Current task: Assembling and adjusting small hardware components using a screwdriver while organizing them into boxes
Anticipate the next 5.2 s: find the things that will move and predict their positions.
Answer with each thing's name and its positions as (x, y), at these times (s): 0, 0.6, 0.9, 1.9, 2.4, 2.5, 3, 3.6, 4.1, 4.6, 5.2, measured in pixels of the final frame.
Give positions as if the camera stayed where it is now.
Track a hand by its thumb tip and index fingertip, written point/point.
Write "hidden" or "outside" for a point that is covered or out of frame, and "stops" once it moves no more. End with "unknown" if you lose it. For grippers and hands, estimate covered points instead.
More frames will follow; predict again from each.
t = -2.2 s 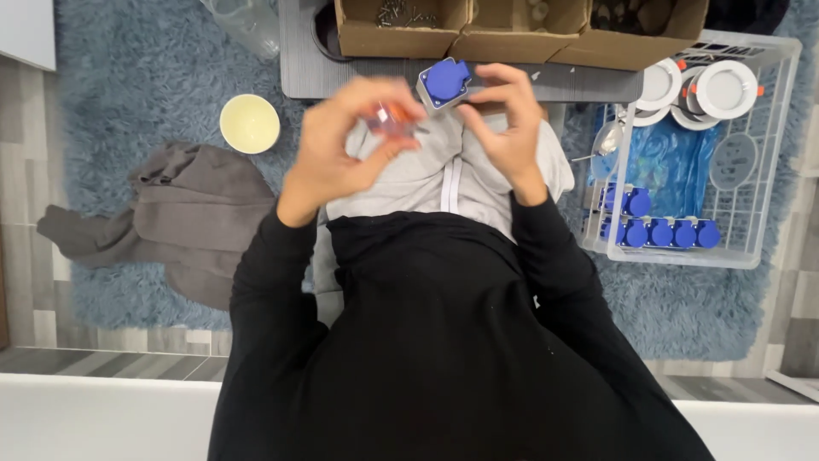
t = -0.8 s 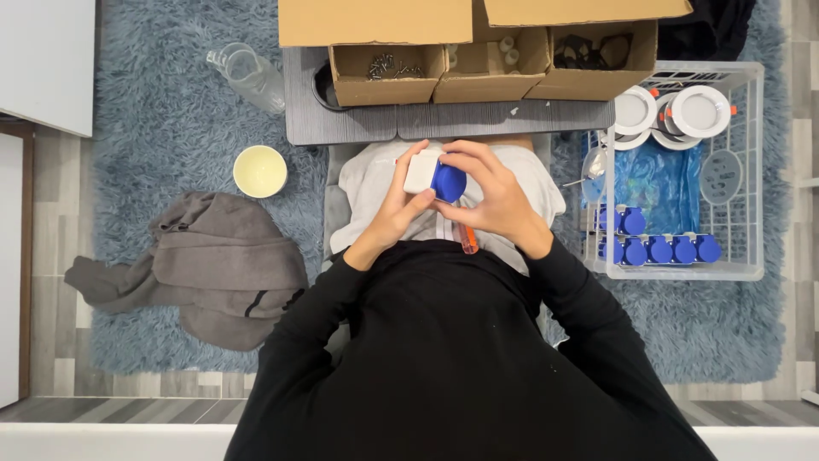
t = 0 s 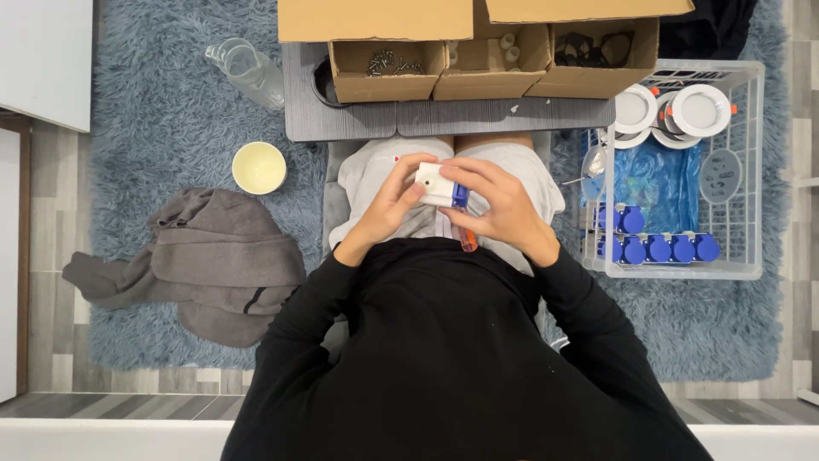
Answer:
left hand: (421, 185)/(434, 158) (443, 217)/(435, 153) (424, 182)/(438, 158) (446, 209)/(440, 151) (436, 198)/(440, 155) (444, 211)/(442, 156) (438, 198)/(442, 157) (450, 214)/(452, 171) (435, 184)/(445, 154) (450, 220)/(446, 162) (448, 212)/(441, 154)
right hand: (443, 207)/(441, 168) (448, 205)/(454, 154) (445, 215)/(448, 166) (452, 201)/(460, 155) (446, 216)/(459, 154) (449, 213)/(465, 146) (449, 217)/(456, 164) (456, 198)/(462, 154) (448, 211)/(448, 180) (456, 194)/(461, 153) (458, 197)/(464, 156)

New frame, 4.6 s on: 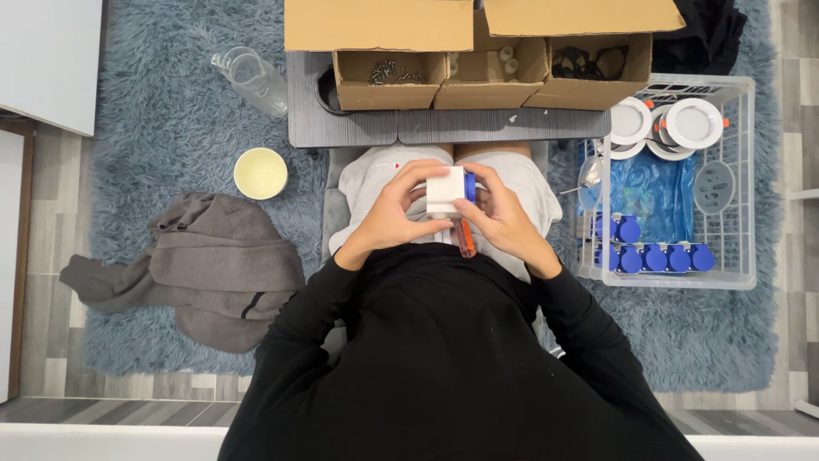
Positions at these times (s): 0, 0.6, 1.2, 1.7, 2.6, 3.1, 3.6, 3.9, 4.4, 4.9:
assembled blue and white socket: (450, 190) (454, 190) (475, 192) (683, 177) (645, 230) (645, 231) (646, 243) stops
blue socket cover with black terminal block: hidden hidden hidden hidden hidden hidden (351, 14) (410, 76) (427, 164) (428, 151)
left hand: (451, 228)/(447, 171) (449, 220)/(442, 164) (469, 222)/(471, 180) (453, 225)/(459, 198) unknown
right hand: (457, 203)/(462, 163) (459, 205)/(464, 166) (484, 191)/(478, 160) (671, 178)/(697, 158) (634, 222)/(639, 219) (633, 221)/(639, 218) (668, 145)/(675, 132) (574, 93)/(576, 96) (553, 71)/(559, 77) (553, 83)/(557, 72)

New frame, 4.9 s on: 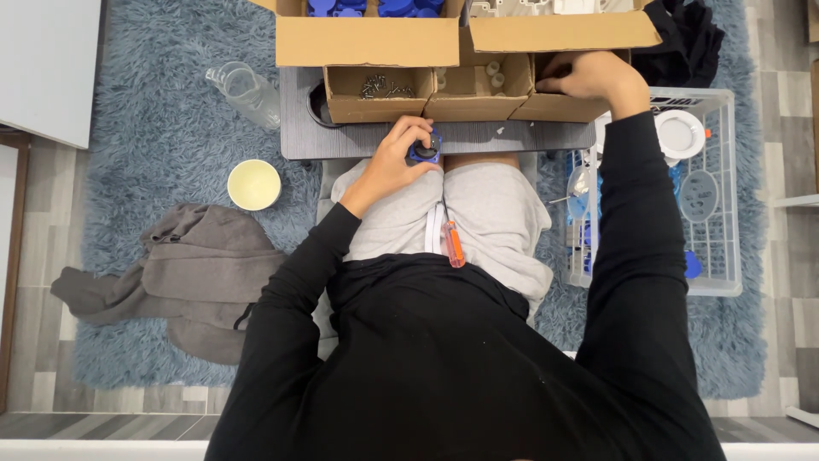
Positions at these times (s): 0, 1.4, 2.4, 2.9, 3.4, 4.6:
left hand: (437, 169)/(425, 151) (433, 166)/(424, 142) (433, 175)/(436, 169) (428, 159)/(429, 151) (426, 159)/(424, 156) (436, 172)/(419, 150)
right hand: (547, 85)/(550, 74) (587, 75)/(589, 69) (463, 157)/(461, 151) (449, 160)/(448, 155) (450, 160)/(448, 155) (455, 163)/(453, 163)

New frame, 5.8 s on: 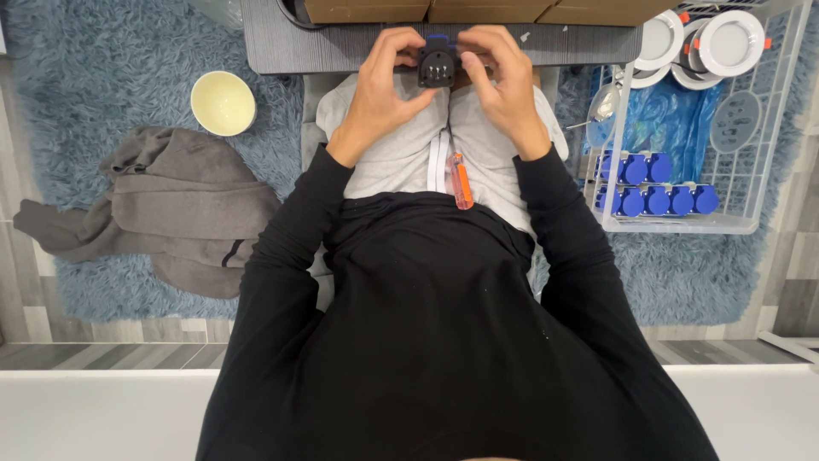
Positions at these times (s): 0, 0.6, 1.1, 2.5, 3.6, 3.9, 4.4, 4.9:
blue socket cover with black terminal block: (438, 61) (442, 77) (438, 94) (410, 77) (449, 116) (449, 114) (409, 109) (407, 112)
black rubber gasket: (438, 56) (442, 72) (439, 90) (408, 74) hidden hidden hidden hidden
white socket housing: hidden hidden hidden hidden (476, 113) (476, 113) (434, 109) (432, 110)
left hand: (433, 89)/(421, 45) (441, 100)/(434, 59) (423, 90)/(426, 82) (405, 90)/(403, 34) (458, 146)/(464, 96) (459, 149)/(462, 94) (424, 95)/(429, 54) (425, 109)/(430, 77)
right hand: (464, 62)/(458, 45) (460, 69)/(463, 61) (455, 84)/(455, 71) unknown

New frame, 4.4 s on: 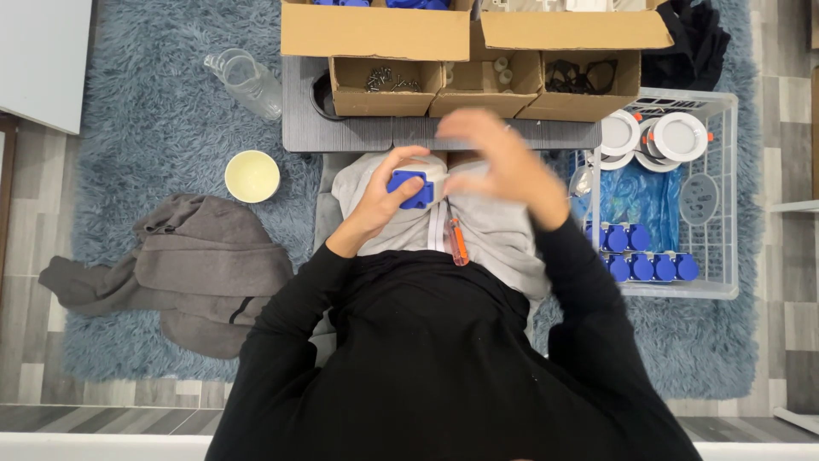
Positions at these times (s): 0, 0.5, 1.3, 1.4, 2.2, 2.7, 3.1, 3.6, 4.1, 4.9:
blue socket cover with black terminal block: (409, 190) (408, 192) (410, 199) (410, 199) (403, 192) (396, 184) (396, 183) (400, 188) (420, 199) (440, 228)
white socket housing: (430, 190) (429, 191) (431, 199) (430, 199) (426, 192) (418, 181) (419, 180) (417, 177) (422, 180) (444, 206)
small white cable gland: hidden hidden hidden hidden (486, 72) (434, 176) (431, 185) (433, 187) (448, 186) (452, 188)
left hand: (422, 179)/(425, 149) (423, 190)/(427, 167) (425, 199)/(431, 178) (425, 199)/(432, 178) (417, 188)/(425, 171) (411, 174)/(418, 159) (413, 174)/(415, 158) (424, 188)/(418, 162) (452, 210)/(428, 170) (464, 231)/(469, 194)
right hand: (441, 183)/(439, 131) (473, 79)/(481, 93) (468, 105)/(461, 98) (473, 105)/(462, 99) (483, 81)/(478, 65) (437, 186)/(433, 172) (436, 193)/(433, 185) (437, 194)/(437, 191) (443, 189)/(445, 180) (463, 173)/(435, 200)

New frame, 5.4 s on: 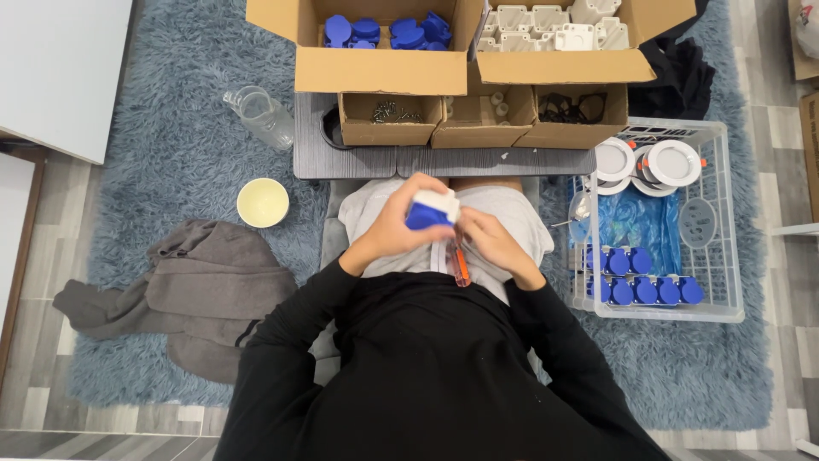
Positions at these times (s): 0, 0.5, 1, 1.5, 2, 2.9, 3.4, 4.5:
orange-handled screwdriver: (458, 261) (459, 260) (495, 217) (508, 122) (449, 114) (503, 100) (511, 97) (503, 114)
blue socket cover with black terminal block: (427, 216) (405, 173) (413, 160) (430, 159) stops
white socket housing: (436, 202) (424, 170) (417, 165) (429, 169) stops
small white cable gland: (457, 213) (436, 172) (437, 154) hidden hidden hidden hidden hidden
small metal screw: hidden hidden hidden hidden hidden (392, 104) (391, 104) (447, 159)
left hand: (455, 236)/(447, 191) (428, 170)/(419, 152) (442, 183)/(418, 141) (446, 182)/(427, 141) (445, 187)/(420, 140) (393, 112)/(393, 99) (391, 111)/(396, 98) (441, 187)/(441, 146)
right hand: (457, 218)/(451, 233) (445, 286)/(448, 263) (486, 224)/(490, 201) (504, 127)/(544, 105) (448, 116)/(465, 94) (522, 99)/(552, 75) (535, 96)/(565, 73) (538, 93)/(559, 67)

